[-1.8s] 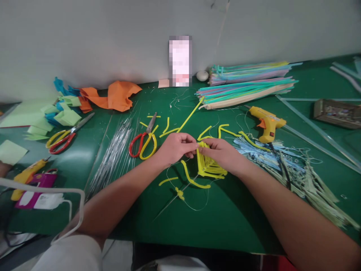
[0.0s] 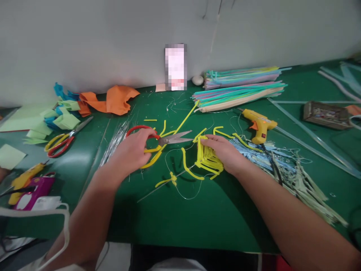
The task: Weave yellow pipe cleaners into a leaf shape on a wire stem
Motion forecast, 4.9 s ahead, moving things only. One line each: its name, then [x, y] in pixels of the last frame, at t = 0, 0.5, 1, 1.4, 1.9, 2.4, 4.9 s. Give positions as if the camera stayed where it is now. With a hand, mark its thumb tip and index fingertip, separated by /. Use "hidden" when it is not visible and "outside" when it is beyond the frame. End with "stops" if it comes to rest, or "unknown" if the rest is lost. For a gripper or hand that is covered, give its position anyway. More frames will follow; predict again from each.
scissors with red and yellow handles: [158, 142] [163, 147] [166, 148] [165, 148] [166, 148] [166, 149] [151, 138]
left hand: [147, 152]/[155, 136] [150, 153]/[159, 141] [155, 157]/[162, 143] [158, 156]/[161, 144] [159, 151]/[161, 143] [160, 150]/[159, 143] unknown
right hand: [198, 140]/[197, 143] [198, 140]/[197, 140] [197, 142]/[195, 144] [196, 144]/[193, 145] [197, 148]/[194, 147] [196, 147]/[197, 148] [199, 139]/[199, 140]

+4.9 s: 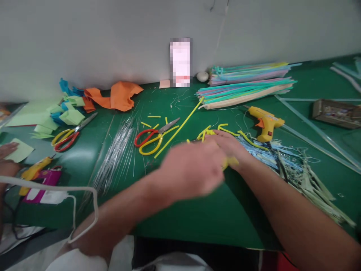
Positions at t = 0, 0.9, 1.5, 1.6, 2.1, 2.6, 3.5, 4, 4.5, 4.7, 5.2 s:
yellow pipe cleaner leaf on wire stem: [213, 153] [208, 154] [208, 155] [208, 155] [207, 156] [207, 153] [204, 130] [211, 127] [214, 125] [218, 121] [208, 128]
right hand: [204, 136]/[204, 137] [201, 137]/[202, 142] [200, 139]/[201, 144] [200, 139]/[201, 144] [202, 139]/[197, 144] [202, 139]/[200, 140] [214, 126]/[215, 133] [221, 123]/[224, 131] [224, 122]/[226, 129] [227, 120]/[228, 127] [218, 124]/[221, 132]

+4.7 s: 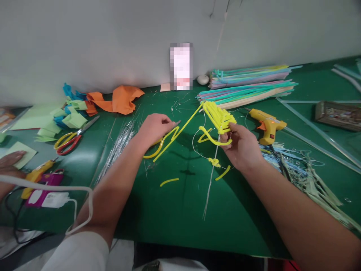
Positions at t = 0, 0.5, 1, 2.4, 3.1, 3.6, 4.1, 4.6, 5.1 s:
yellow pipe cleaner leaf on wire stem: [219, 124] [209, 131] [211, 130] [211, 130] [209, 130] [205, 129] [207, 132] [207, 131] [208, 129]
long yellow pipe cleaner: [178, 133] [182, 129] [182, 145] [173, 129] [184, 149] stops
left hand: [176, 126]/[174, 131] [176, 135]/[176, 135] [179, 133]/[187, 128] [171, 117]/[176, 112] [194, 132]/[192, 132] [203, 142]/[199, 142] [201, 144]/[202, 147] [204, 143]/[200, 144] [199, 141]/[196, 144]
right hand: [227, 123]/[229, 130] [218, 127]/[222, 134] [220, 127]/[223, 134] [220, 126]/[223, 132] [219, 126]/[224, 136] [210, 132]/[210, 138] [211, 133]/[211, 136] [208, 135]/[209, 139] [206, 136]/[210, 142]

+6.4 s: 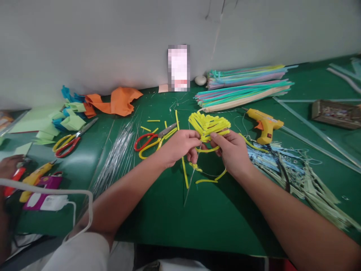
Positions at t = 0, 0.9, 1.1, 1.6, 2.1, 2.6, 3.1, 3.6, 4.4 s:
yellow pipe cleaner leaf on wire stem: [208, 129] [216, 125] [219, 122] [218, 124] [214, 127] [211, 126] [205, 129] [202, 131] [196, 135]
long yellow pipe cleaner: [182, 149] [184, 150] [182, 143] [146, 99] [167, 122] [170, 134] [175, 139] [178, 139] [180, 141]
left hand: [203, 144]/[202, 146] [180, 149]/[184, 152] [179, 142]/[181, 146] [152, 104]/[159, 104] [176, 127]/[181, 127] [172, 136]/[174, 137] [176, 140]/[175, 143] [177, 139]/[178, 141] [177, 141]/[178, 142]
right hand: [209, 133]/[215, 143] [224, 127]/[227, 135] [226, 125]/[230, 133] [225, 126]/[227, 134] [221, 128]/[222, 132] [218, 128]/[217, 131] [215, 128]/[210, 132] [215, 128]/[207, 134] [209, 135]/[201, 137]

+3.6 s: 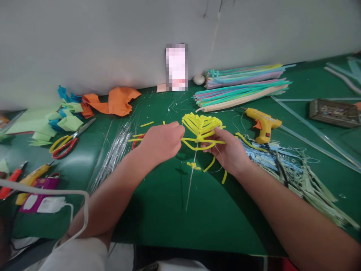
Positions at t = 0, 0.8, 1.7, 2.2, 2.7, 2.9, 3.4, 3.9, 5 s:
yellow pipe cleaner leaf on wire stem: [201, 131] [195, 135] [194, 133] [195, 133] [198, 130] [198, 131] [198, 131] [199, 130] [246, 131]
long yellow pipe cleaner: [177, 139] [178, 141] [183, 143] [186, 140] [189, 137] [188, 138] [187, 132] stops
left hand: [176, 139]/[177, 141] [175, 141]/[177, 142] [183, 143]/[186, 144] [188, 142]/[192, 140] [180, 134]/[171, 141] [177, 136]/[160, 144] [195, 138]/[190, 144] [193, 135]/[195, 139] [180, 120]/[184, 124]
right hand: [213, 128]/[206, 134] [208, 135]/[200, 137] [210, 136]/[202, 135] [211, 132]/[208, 119] [215, 129]/[212, 118] [216, 127]/[213, 118] [215, 127]/[214, 121] [216, 127]/[214, 122] [222, 125]/[217, 125]

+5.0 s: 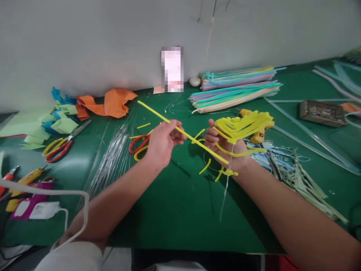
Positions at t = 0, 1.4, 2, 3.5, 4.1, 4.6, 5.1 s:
yellow pipe cleaner leaf on wire stem: [240, 132] [214, 145] [207, 149] [208, 158] [207, 158] [208, 159] [211, 156]
long yellow pipe cleaner: [183, 132] [186, 141] [179, 139] [184, 140] [184, 139] [184, 141] [139, 90]
left hand: [177, 122]/[180, 126] [193, 139]/[191, 148] [193, 143]/[189, 146] [194, 138]/[194, 151] [195, 147]/[192, 151] [198, 147]/[192, 152] [150, 99]/[167, 117]
right hand: [217, 126]/[212, 126] [211, 136]/[210, 134] [204, 138]/[200, 135] [197, 147]/[194, 144] [197, 144]/[192, 142] [195, 150]/[196, 148] [200, 143]/[202, 143]

